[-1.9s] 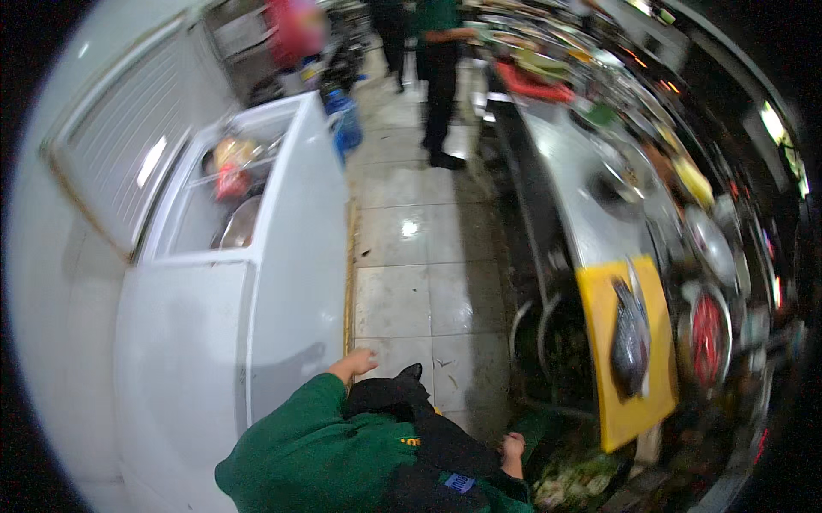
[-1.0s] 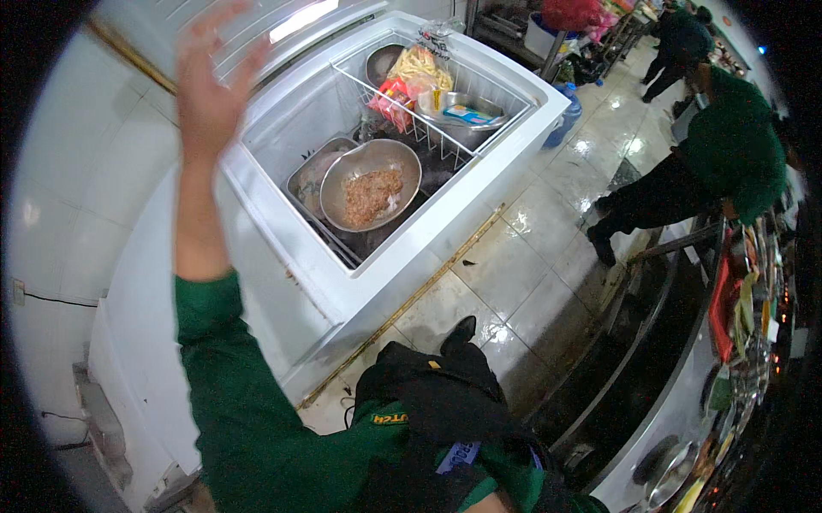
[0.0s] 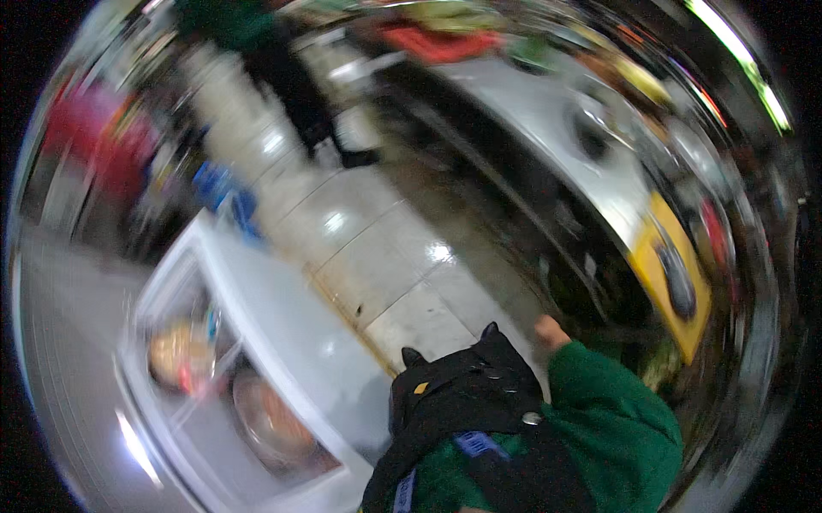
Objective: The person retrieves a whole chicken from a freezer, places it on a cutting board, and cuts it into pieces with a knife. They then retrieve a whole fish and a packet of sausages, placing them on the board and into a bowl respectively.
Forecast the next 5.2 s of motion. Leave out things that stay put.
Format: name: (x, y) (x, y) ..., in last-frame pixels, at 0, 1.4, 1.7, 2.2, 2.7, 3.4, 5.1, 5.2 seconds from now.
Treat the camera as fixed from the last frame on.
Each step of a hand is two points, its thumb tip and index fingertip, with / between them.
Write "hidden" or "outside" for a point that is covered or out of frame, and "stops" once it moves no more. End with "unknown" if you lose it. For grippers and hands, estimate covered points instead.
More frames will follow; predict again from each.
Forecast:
white chest freezer lid: (80, 385) hidden hidden hidden hidden hidden (225, 431) (225, 431)
left hand: (108, 351)/(97, 346) (697, 226)/(698, 228) (689, 251)/(691, 256) (737, 350)/(737, 351) (653, 479)/(650, 487) outside unknown
right hand: (529, 326)/(532, 326) (700, 257)/(702, 254) (660, 449)/(666, 448) outside outside unknown

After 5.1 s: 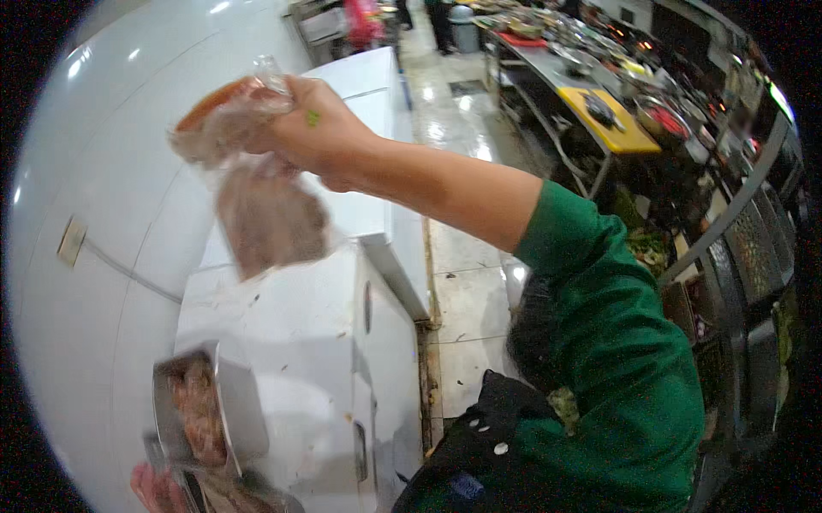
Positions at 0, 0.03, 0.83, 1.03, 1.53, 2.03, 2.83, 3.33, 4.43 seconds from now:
clear plastic bag: (257, 180) (302, 147) (566, 102) (557, 99) (497, 51) (533, 40) (553, 58) (594, 49) (594, 48)
pale pink raw fillet: (267, 212) (309, 187) (561, 104) (551, 98) (497, 61) (531, 39) (550, 54) (583, 39) (592, 48)
left hand: (174, 488)/(155, 470) (170, 462)/(152, 443) (415, 90)/(421, 75) (499, 87)/(503, 61) (496, 43)/(497, 38) (521, 24)/(522, 22) (546, 45)/(550, 48) (596, 55)/(599, 57) (563, 44)/(567, 42)
right hand: (246, 135)/(244, 107) (292, 121)/(286, 94) (568, 86)/(570, 78) (563, 80)/(564, 77) (503, 46)/(508, 42) (538, 49)/(528, 47) (550, 45)/(554, 44) (572, 33)/(583, 35) (596, 39)/(598, 40)

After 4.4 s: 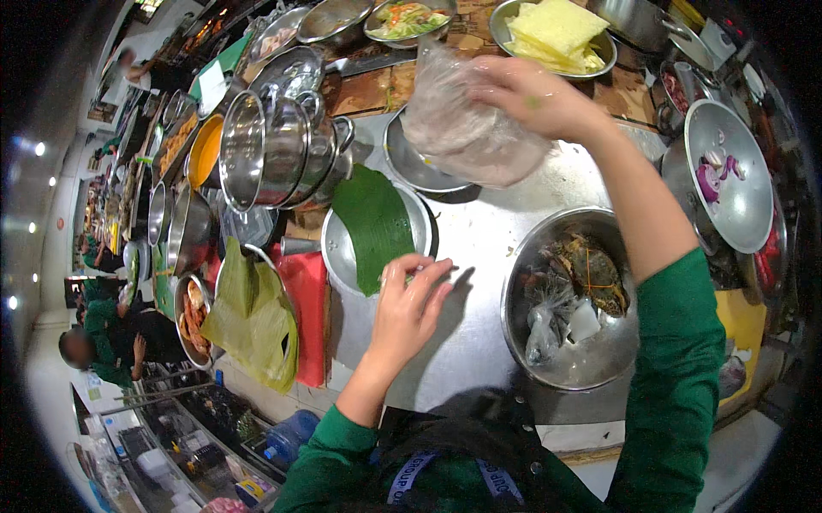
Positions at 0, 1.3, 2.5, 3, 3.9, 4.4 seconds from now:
clear plastic bag: (465, 118) (631, 486) (510, 482) (575, 476) (714, 428) (720, 350)
pale pink raw fillet: (478, 139) (454, 148) (454, 148) (454, 148) (454, 148) hidden
clear packet of pink meat with dark label: hidden hidden hidden (598, 469) (610, 324) (610, 324)
left hand: (442, 285)/(443, 262) (534, 461)/(542, 445) (508, 313)/(506, 304) (583, 473)/(601, 455) (668, 441)/(682, 431) (711, 368)/(717, 360)
right hand: (483, 95)/(472, 82) (616, 512)/(626, 508) (512, 501)/(511, 505) (550, 508)/(550, 509) (704, 452)/(704, 446) (689, 452)/(695, 446)

